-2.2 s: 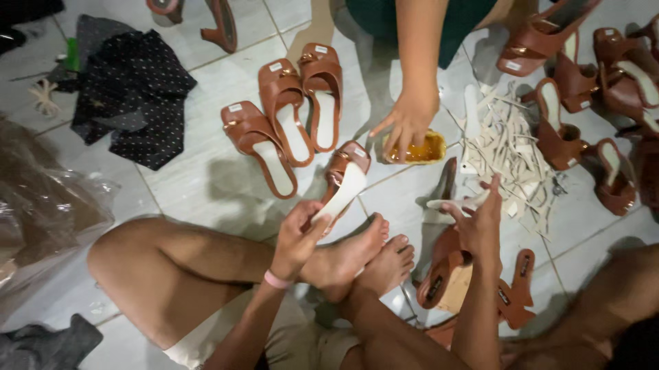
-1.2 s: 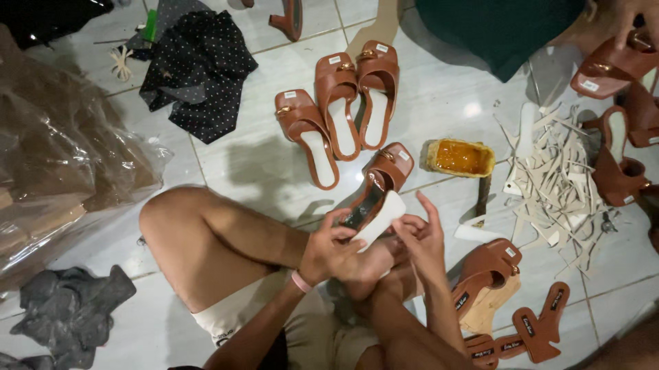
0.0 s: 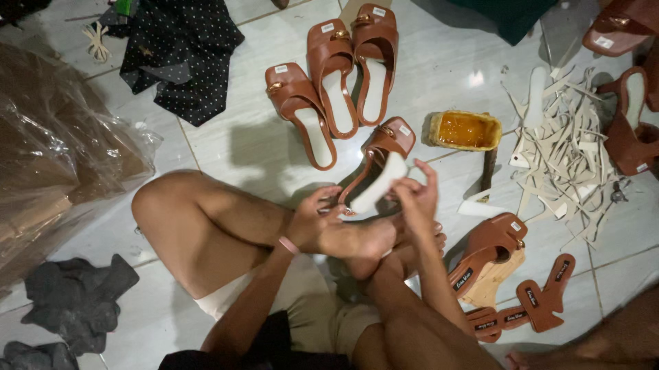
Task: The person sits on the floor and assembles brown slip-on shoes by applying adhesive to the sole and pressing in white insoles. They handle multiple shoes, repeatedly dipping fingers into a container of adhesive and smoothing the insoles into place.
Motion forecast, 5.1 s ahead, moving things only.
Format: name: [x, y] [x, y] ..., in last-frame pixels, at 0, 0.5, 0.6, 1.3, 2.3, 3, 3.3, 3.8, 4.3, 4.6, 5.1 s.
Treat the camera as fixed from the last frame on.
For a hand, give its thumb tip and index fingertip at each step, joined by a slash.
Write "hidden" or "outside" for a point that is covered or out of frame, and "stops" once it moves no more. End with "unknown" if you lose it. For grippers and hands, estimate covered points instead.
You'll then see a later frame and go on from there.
white insole: [379, 183] [433, 213] [428, 211] [388, 193] [381, 192] stops
left hand: [341, 211]/[340, 192] [357, 221]/[348, 190] [352, 214]/[341, 186] [369, 209]/[371, 200] [377, 208]/[370, 203] [376, 208]/[371, 202] [376, 208]/[372, 203] [378, 208]/[373, 203] [373, 198]/[373, 182] [372, 197]/[374, 182] [370, 191]/[368, 177]
right hand: [395, 184]/[417, 162] [447, 212]/[470, 195] [436, 214]/[464, 193] [394, 197]/[425, 169] [381, 225]/[409, 192] [379, 226]/[406, 192] [377, 225]/[404, 193] [375, 224]/[401, 191] [375, 226]/[388, 201] [376, 225]/[385, 201] [376, 225]/[381, 199]

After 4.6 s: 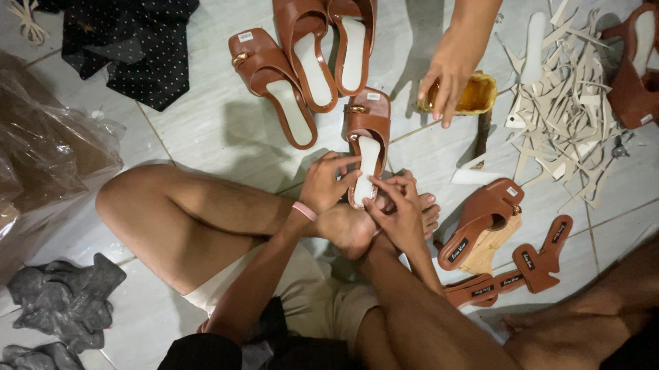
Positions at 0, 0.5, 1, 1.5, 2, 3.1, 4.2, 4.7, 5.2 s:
left hand: [359, 174]/[360, 157] [356, 168]/[353, 152] [370, 154]/[342, 140] [371, 146]/[339, 134] [364, 139]/[337, 132] [372, 151]/[342, 135] [370, 148]/[362, 144] [360, 192]/[351, 158] [358, 194]/[344, 153]
right hand: [365, 204]/[373, 178] [364, 205]/[368, 176] [363, 203]/[367, 174] [363, 204]/[372, 174] [365, 203]/[375, 169] [366, 201]/[388, 160] [368, 199]/[409, 152] [364, 205]/[399, 156] [362, 206]/[395, 155]

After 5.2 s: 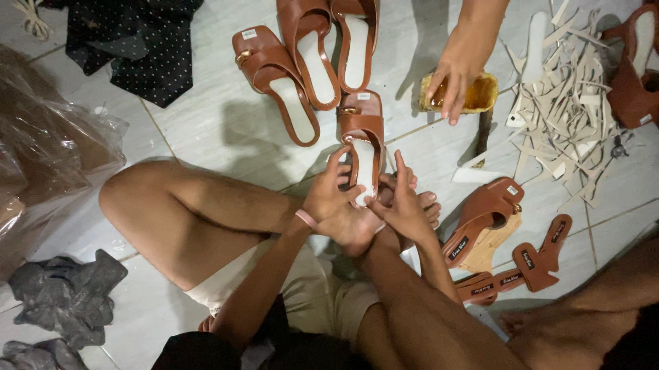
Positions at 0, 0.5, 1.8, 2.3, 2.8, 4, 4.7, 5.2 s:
brown heeled slip-on shoe: [362, 144] [363, 144] [362, 143] [387, 105] [404, 39] stops
white insole: [364, 171] [364, 171] [364, 170] [384, 132] [400, 63] stops
brown heeled slip-on shoe: hidden hidden hidden outside outside [366, 128] [389, 168] [387, 171]
left hand: [360, 191]/[347, 150] [362, 190]/[352, 151] [381, 146]/[358, 145] [392, 119]/[383, 117] [272, 115]/[287, 118] [354, 188]/[353, 174] [384, 206]/[367, 189] [362, 186]/[366, 174]
right hand: [365, 202]/[398, 152] [364, 201]/[398, 151] [370, 186]/[405, 146] [376, 175]/[422, 136] [390, 123]/[425, 89] [501, 99]/[486, 90] [515, 101]/[492, 92] outside/[636, 119]

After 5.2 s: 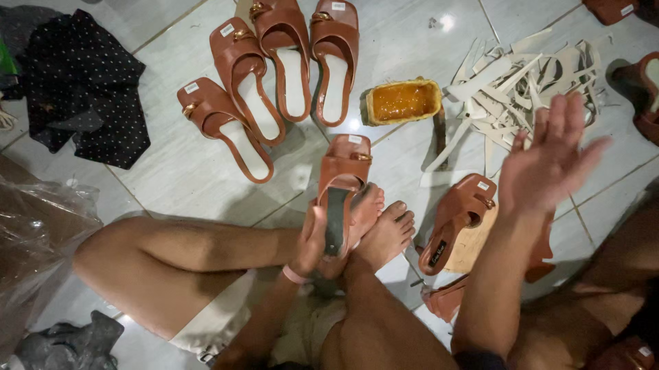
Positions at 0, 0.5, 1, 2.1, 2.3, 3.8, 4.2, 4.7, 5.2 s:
brown heeled slip-on shoe: [341, 193] [343, 184] [328, 179] stops
left hand: [320, 211]/[326, 196] [315, 195]/[334, 186] [312, 182]/[312, 173] [311, 181]/[321, 192] [312, 180]/[322, 190] [304, 177]/[317, 193] [299, 175]/[318, 187] [298, 176]/[319, 178] [296, 175]/[318, 172]
right hand: [605, 142]/[568, 104] [504, 200]/[456, 184] [358, 208]/[338, 187] [339, 191]/[322, 178] [341, 194]/[325, 182] [341, 187]/[324, 174] [345, 193]/[322, 185] [347, 188]/[325, 175] [343, 187]/[326, 171]

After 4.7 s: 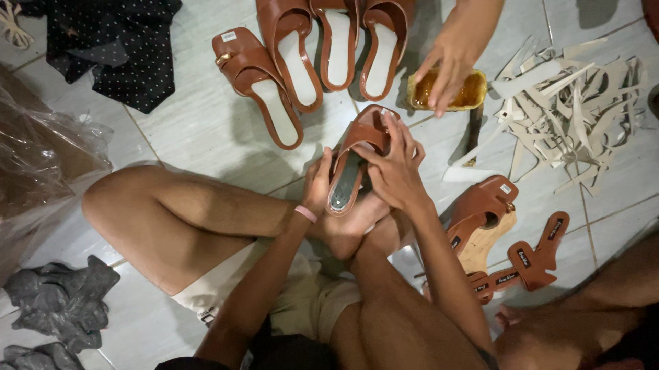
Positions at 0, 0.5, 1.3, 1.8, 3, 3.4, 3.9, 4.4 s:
brown heeled slip-on shoe: [358, 158] [358, 158] [359, 158] [362, 161] [386, 146] [401, 150] stops
left hand: [325, 148]/[344, 154] [323, 147]/[343, 149] [320, 146]/[347, 147] [319, 162]/[348, 153] [311, 167]/[365, 143] [312, 174]/[380, 149] [308, 174]/[382, 143] [315, 174]/[382, 139]
right hand: [375, 168]/[355, 152] [371, 166]/[357, 147] [372, 179]/[350, 162] [462, 137]/[455, 111] [501, 196]/[493, 153] [420, 220]/[377, 186] [394, 240]/[371, 204] [392, 244]/[371, 206]

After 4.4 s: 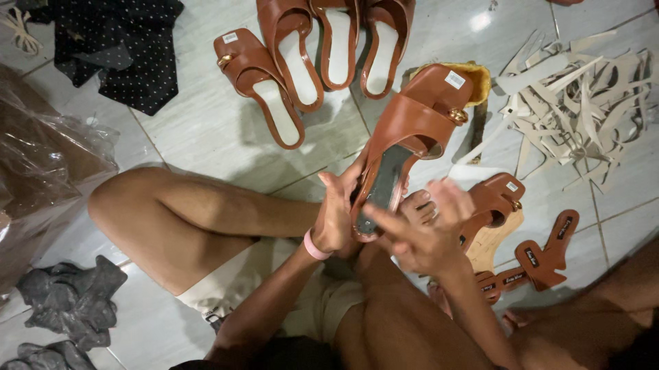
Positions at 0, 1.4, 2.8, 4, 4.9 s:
brown heeled slip-on shoe: [404, 147] [399, 145] [403, 149] [382, 173] [352, 205]
left hand: [313, 173]/[382, 137] [310, 171]/[384, 131] [299, 176]/[381, 140] [339, 120]/[402, 116] [363, 188]/[345, 132]
right hand: [393, 243]/[372, 205] [389, 242]/[367, 214] [397, 236]/[374, 207] [416, 178]/[425, 153] [469, 90]/[466, 77]

